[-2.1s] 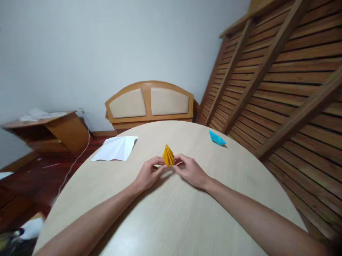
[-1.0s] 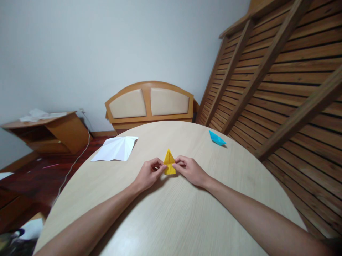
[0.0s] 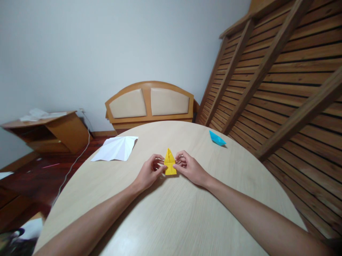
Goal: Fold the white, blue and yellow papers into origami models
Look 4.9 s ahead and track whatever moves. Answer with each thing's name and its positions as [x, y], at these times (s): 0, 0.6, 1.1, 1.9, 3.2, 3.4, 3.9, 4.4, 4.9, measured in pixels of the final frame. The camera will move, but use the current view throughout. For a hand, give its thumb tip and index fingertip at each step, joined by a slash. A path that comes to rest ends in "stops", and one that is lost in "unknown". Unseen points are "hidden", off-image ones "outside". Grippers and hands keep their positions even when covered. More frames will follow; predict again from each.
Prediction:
left hand: [167, 166]/[164, 161] [167, 166]/[165, 166] [165, 167]/[168, 168] [167, 167]/[165, 162] [164, 167]/[170, 165] [164, 166]/[169, 162] [164, 166]/[169, 165] stops
right hand: [173, 166]/[176, 161] [173, 165]/[174, 163] [175, 165]/[169, 166] [173, 166]/[173, 160] [174, 166]/[169, 163] [175, 165]/[170, 164] stops

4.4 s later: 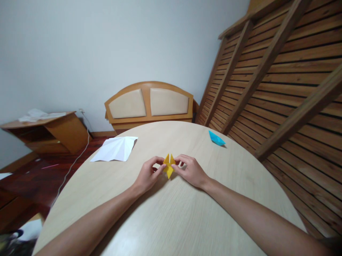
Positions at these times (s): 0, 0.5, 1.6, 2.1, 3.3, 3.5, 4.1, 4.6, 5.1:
right hand: [172, 165]/[170, 165] [172, 165]/[171, 166] [175, 164]/[174, 165] [174, 165]/[173, 163] [177, 160]/[173, 159] [178, 161]/[174, 160] [178, 164]/[174, 163] stops

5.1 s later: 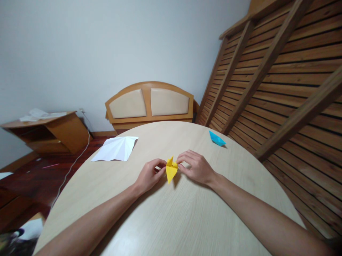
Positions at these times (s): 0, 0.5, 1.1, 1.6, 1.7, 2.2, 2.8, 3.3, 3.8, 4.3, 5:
yellow origami crane: [171, 169] [172, 170] [172, 171] [172, 172] [172, 172] [172, 172] [173, 173] [174, 175] [174, 178] [172, 171] [168, 164]
left hand: [166, 167]/[169, 167] [166, 168]/[169, 168] [167, 168]/[169, 169] [167, 169]/[169, 169] [167, 169]/[169, 169] [167, 169]/[169, 169] [168, 170]/[170, 170] [168, 170]/[170, 171] [169, 172]/[171, 173] [167, 168]/[169, 168] [164, 163]/[164, 162]
right hand: [180, 165]/[176, 165] [178, 165]/[176, 163] [177, 161]/[175, 162] [176, 161]/[175, 162] [176, 161]/[175, 162] [175, 164]/[171, 163] [175, 165]/[174, 164] [174, 167]/[174, 164] [173, 169]/[171, 167] [177, 163]/[175, 157] [175, 168]/[174, 155]

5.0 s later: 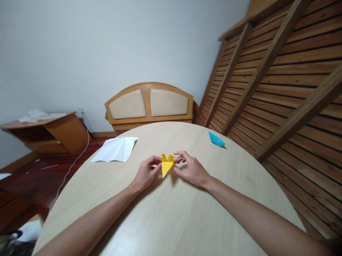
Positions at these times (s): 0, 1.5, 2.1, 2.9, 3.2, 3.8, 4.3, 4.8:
yellow origami crane: [167, 164] [170, 163] [199, 140] [219, 147] [220, 148] [217, 153] [214, 149] [210, 146]
left hand: [163, 163]/[164, 163] [165, 167]/[165, 164] [166, 171]/[167, 166] stops
right hand: [174, 169]/[173, 155] [174, 166]/[173, 155] [202, 143]/[204, 134] [224, 151]/[226, 145] [223, 152]/[226, 149] [221, 155]/[223, 152] [217, 152]/[218, 150] [212, 151]/[213, 150]

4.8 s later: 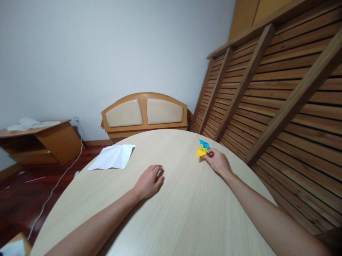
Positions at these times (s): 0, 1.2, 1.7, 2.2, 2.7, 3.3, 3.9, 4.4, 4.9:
creased white paper sheet: [113, 157] [113, 157] [113, 157] [122, 157] [164, 184] [171, 189] [175, 192] [180, 187] [177, 170]
left hand: [163, 177]/[165, 172] [163, 177]/[165, 173] [149, 165]/[148, 161] [141, 161]/[139, 161] [178, 203]/[186, 196] [167, 182]/[165, 168] [162, 182]/[166, 169] [164, 180]/[162, 185] [161, 176]/[164, 173]
right hand: [204, 155]/[206, 155] [206, 153]/[210, 148] [198, 155]/[200, 152] [183, 170]/[181, 165] [179, 172]/[174, 164] [166, 179]/[164, 167] [169, 188]/[165, 170] [174, 178]/[169, 172] [168, 186]/[164, 177]

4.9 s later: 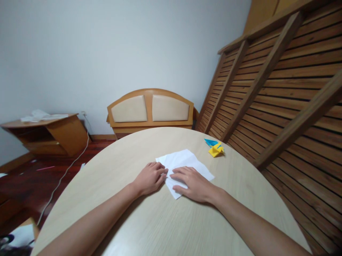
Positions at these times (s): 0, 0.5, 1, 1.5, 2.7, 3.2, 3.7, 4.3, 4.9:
creased white paper sheet: [184, 171] [179, 166] [178, 164] stops
left hand: [166, 175]/[169, 173] [165, 180]/[169, 172] [165, 181]/[170, 173] [169, 177]/[170, 178] [169, 180]/[171, 179] [170, 180]/[171, 180] [169, 179]/[170, 179] [172, 183]/[173, 183] [170, 180]/[171, 177]
right hand: [174, 188]/[169, 177] [181, 194]/[173, 178] [182, 186]/[176, 184] [180, 172]/[178, 174] [182, 172]/[180, 173] [183, 177]/[181, 179] [181, 172]/[182, 174] [187, 178]/[185, 179] [182, 168]/[182, 164]

